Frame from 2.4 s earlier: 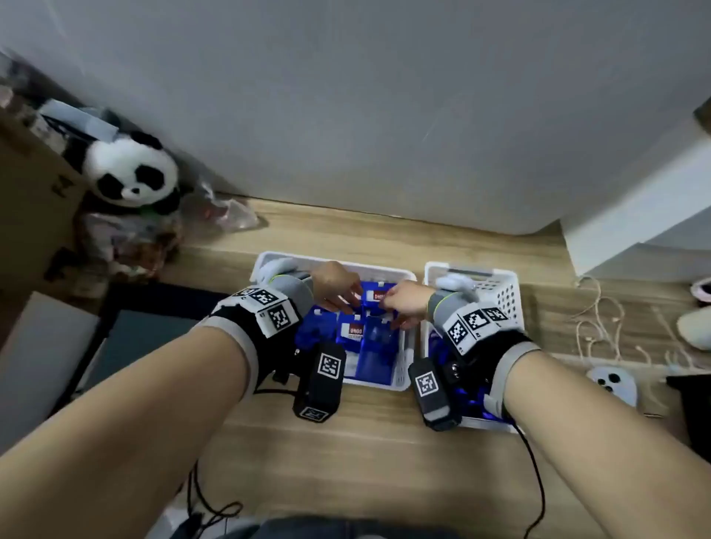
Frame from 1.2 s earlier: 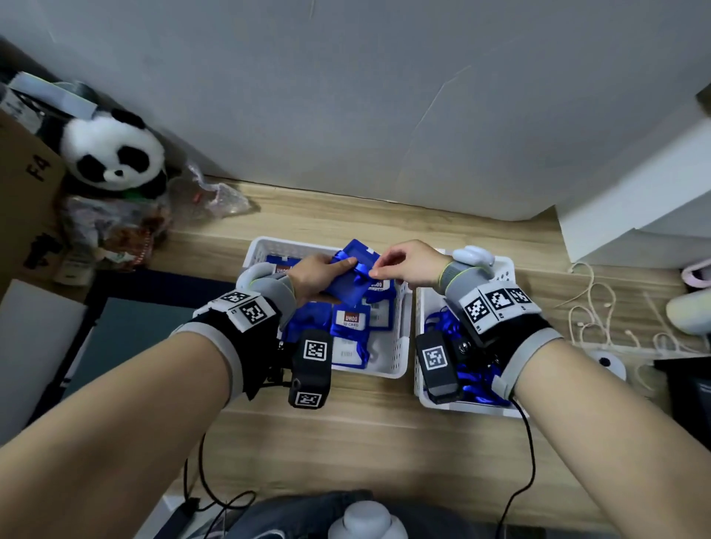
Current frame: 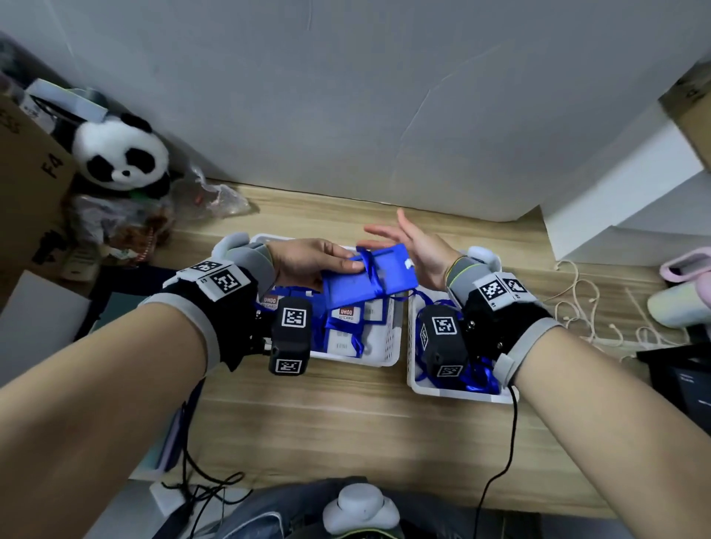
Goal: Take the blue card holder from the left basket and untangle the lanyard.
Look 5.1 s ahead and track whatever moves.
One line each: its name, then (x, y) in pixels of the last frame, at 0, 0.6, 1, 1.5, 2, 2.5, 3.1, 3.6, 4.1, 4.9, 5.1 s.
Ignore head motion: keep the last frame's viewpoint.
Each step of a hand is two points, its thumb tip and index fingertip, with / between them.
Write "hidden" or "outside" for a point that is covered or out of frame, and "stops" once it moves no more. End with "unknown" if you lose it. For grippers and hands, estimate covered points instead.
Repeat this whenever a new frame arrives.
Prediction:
plain blue card holder: (369, 278) (349, 262) (347, 277) (331, 286) (344, 274) (345, 270) (337, 282) (364, 258) (365, 230) (346, 255) (345, 265)
blue lanyard with white clip: (372, 278) (379, 305) (391, 305) (383, 305) (392, 298) (391, 307) (393, 229) (381, 222) (437, 214) (439, 222) (439, 222)
left hand: (366, 277)/(368, 279) (338, 254)/(342, 258) (332, 279)/(340, 276) (369, 261)/(363, 261) (367, 253)/(364, 251) (359, 252)/(357, 238) (356, 263)/(356, 248) (380, 240)/(390, 230) (356, 209)/(356, 207) (344, 236)/(343, 238) (344, 244)/(344, 244)
right hand: (393, 211)/(362, 233) (388, 245)/(378, 229) (371, 241)/(385, 263) (373, 242)/(386, 260) (375, 236)/(392, 257) (379, 262)/(381, 276) (421, 142)/(422, 162) (372, 254)/(376, 251) (439, 207)/(432, 208) (419, 236)/(415, 243) (433, 268)/(431, 277)

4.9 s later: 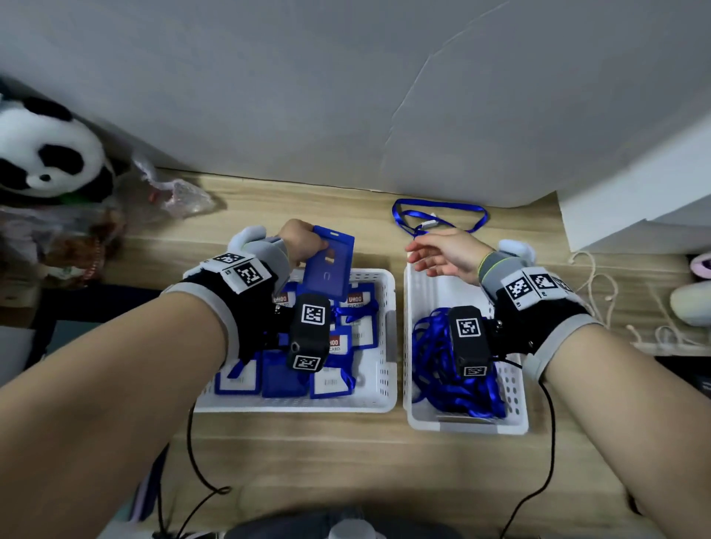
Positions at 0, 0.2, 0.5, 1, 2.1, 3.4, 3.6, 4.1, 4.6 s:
plain blue card holder: (329, 263) (327, 277) (368, 284) (405, 320) (417, 330) (358, 306) (354, 304) stops
blue lanyard with white clip: hidden hidden hidden (458, 340) (476, 325) (429, 306) (428, 306) stops
left hand: (325, 242)/(325, 242) (325, 254)/(326, 251) (364, 258)/(366, 249) (405, 295)/(408, 294) (468, 287)/(457, 301) (385, 262)/(377, 262) (379, 257)/(371, 257) (378, 264)/(373, 263) (380, 265)/(375, 266)
right hand: (414, 241)/(409, 251) (431, 278)/(429, 290) (465, 329)/(471, 337) (451, 336)/(466, 341) (441, 263)/(454, 298) (396, 266)/(417, 277) (392, 264)/(413, 276) (397, 263)/(409, 278) (397, 265)/(408, 278)

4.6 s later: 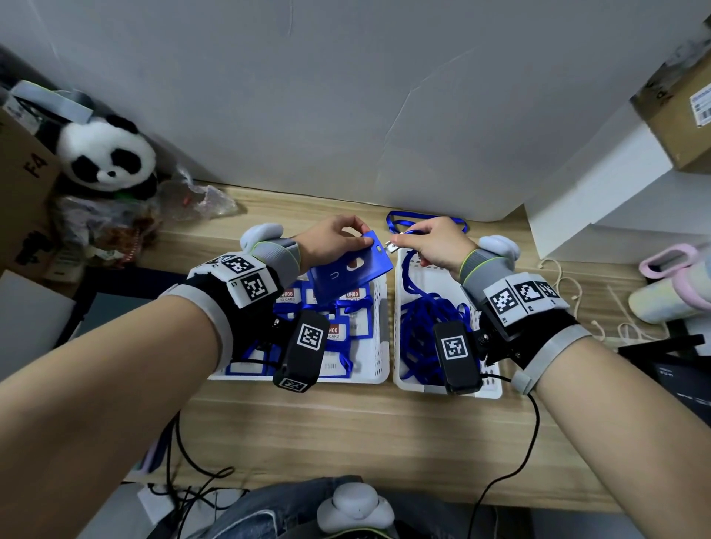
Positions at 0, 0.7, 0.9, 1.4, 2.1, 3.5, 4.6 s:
plain blue card holder: (351, 269) (351, 268) (352, 268) (353, 269) (349, 271) (378, 244) (312, 185)
blue lanyard with white clip: (408, 272) (408, 273) (407, 273) (407, 272) (406, 276) (409, 271) (309, 235)
left hand: (374, 235)/(370, 236) (374, 233)/(370, 234) (377, 235)/(374, 236) (379, 237)/(373, 234) (373, 239)/(369, 236) (353, 254)/(354, 255) (301, 204)/(304, 201)
right hand: (387, 238)/(396, 247) (386, 236)/(394, 245) (383, 237)/(390, 247) (386, 241)/(389, 251) (373, 247)/(383, 250) (416, 204)/(409, 237) (327, 208)/(313, 202)

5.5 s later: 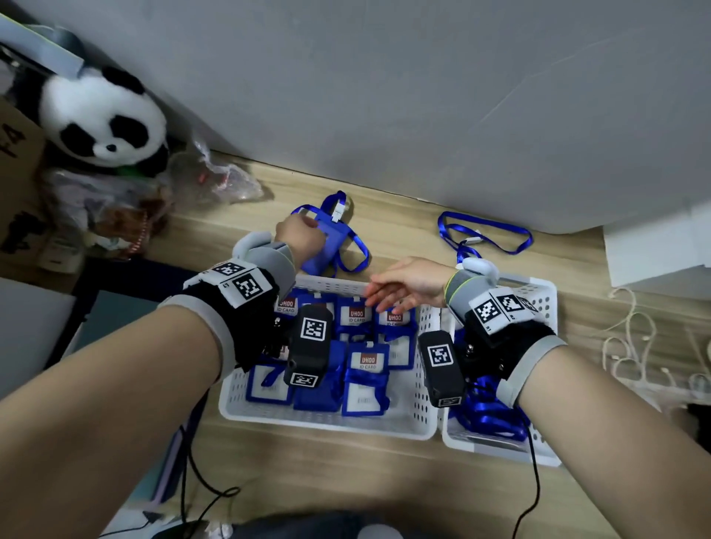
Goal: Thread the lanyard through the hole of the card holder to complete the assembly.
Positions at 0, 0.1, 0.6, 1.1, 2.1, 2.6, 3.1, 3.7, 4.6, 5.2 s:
blue lanyard with white clip: (342, 228) (340, 230) (326, 221) stops
blue card holder with white label: (367, 380) (367, 380) (367, 380) (385, 302) (406, 292) (388, 281) (407, 312) (406, 301) (388, 306) (385, 306)
blue lanyard with white clip: (373, 385) (373, 385) (373, 385) (394, 320) (423, 294) (454, 317) (423, 362) (421, 385) (429, 376) (431, 378)
left hand: (320, 233)/(318, 224) (326, 235)/(338, 235) (353, 282)/(364, 288) (394, 304)/(390, 307) (405, 305)/(395, 277) (377, 281)/(377, 261) (405, 318)/(429, 295) (390, 308)/(397, 298) (418, 303)/(415, 286) (413, 298)/(409, 284)
right hand: (369, 276)/(364, 296) (370, 302)/(363, 315) (384, 354)/(386, 343) (414, 306)/(415, 295) (460, 293)/(447, 297) (476, 284)/(473, 291) (447, 261)/(429, 287) (442, 269)/(422, 285) (441, 278)/(464, 303) (438, 277)/(453, 310)

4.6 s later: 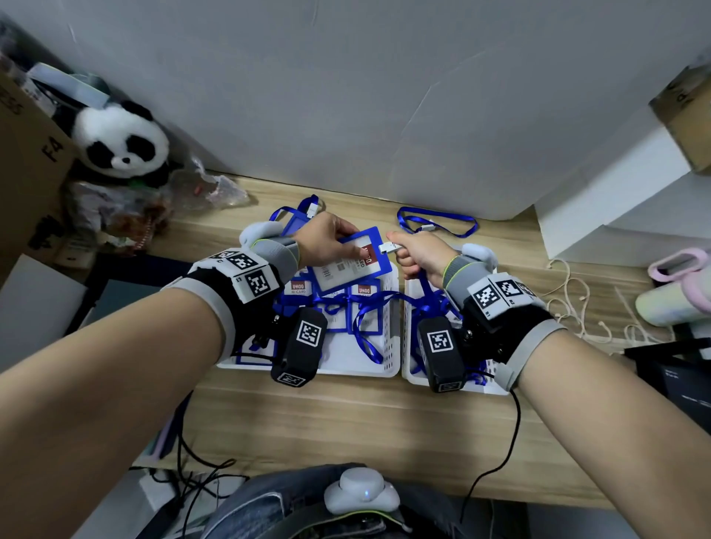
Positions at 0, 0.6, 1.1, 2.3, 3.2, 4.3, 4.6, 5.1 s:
blue card holder with white label: (349, 261) (346, 261) (351, 257) (375, 231) (378, 251) (395, 301) (400, 302) (400, 284)
blue lanyard with white clip: (383, 308) (384, 308) (384, 308) (407, 235) (429, 221) (433, 213) stops
blue lanyard with white clip: hidden hidden hidden hidden hidden (450, 332) (458, 329) (465, 288)
left hand: (369, 249)/(368, 240) (365, 246)/(362, 238) (369, 242)/(362, 244) (394, 206)/(389, 200) (382, 222)/(372, 221) (417, 285)/(412, 284) (422, 285)/(415, 283) (420, 263)/(405, 258)
right hand: (386, 233)/(402, 244) (384, 231)/(396, 253) (391, 254)/(392, 265) (423, 185)/(426, 213) (441, 218)/(440, 216) (455, 331)/(463, 323) (464, 332)/(467, 335) (472, 237)/(461, 257)

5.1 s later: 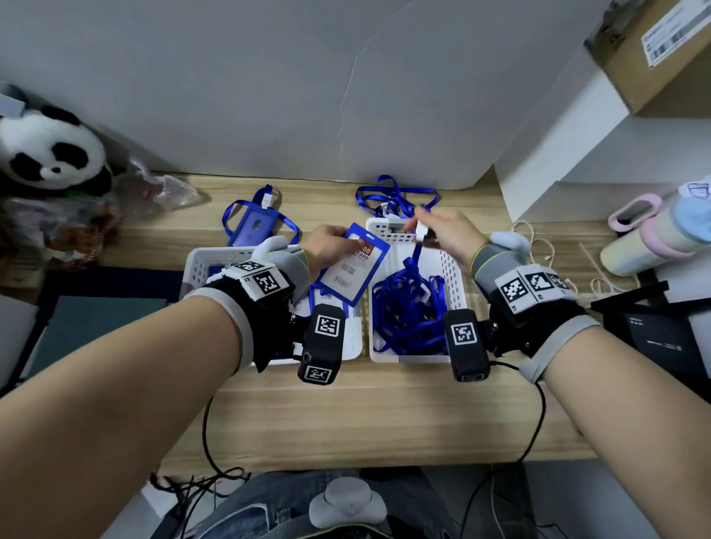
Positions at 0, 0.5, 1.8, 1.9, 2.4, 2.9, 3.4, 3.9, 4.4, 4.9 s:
blue card holder with white label: (353, 264) (332, 237) (302, 241) (304, 243) (301, 251) (298, 253) (300, 257) (311, 276) stops
blue lanyard with white clip: (414, 261) (418, 156) (376, 246) (377, 246) (375, 248) (376, 250) (370, 254) (380, 257) stops
left hand: (369, 241)/(356, 238) (339, 211)/(328, 208) (318, 219)/(322, 220) (322, 220)/(325, 221) (324, 229)/(323, 231) (321, 233)/(321, 234) (321, 231)/(320, 231) (324, 247)/(334, 215) (336, 235)/(335, 242) (344, 232)/(341, 243)
right hand: (416, 208)/(406, 230) (449, 10)/(408, 49) (338, 212)/(349, 213) (340, 217)/(349, 217) (340, 227)/(349, 228) (335, 230)/(344, 232) (316, 242)/(342, 236) (332, 222)/(331, 225) (340, 194)/(335, 221) (328, 212)/(334, 214)

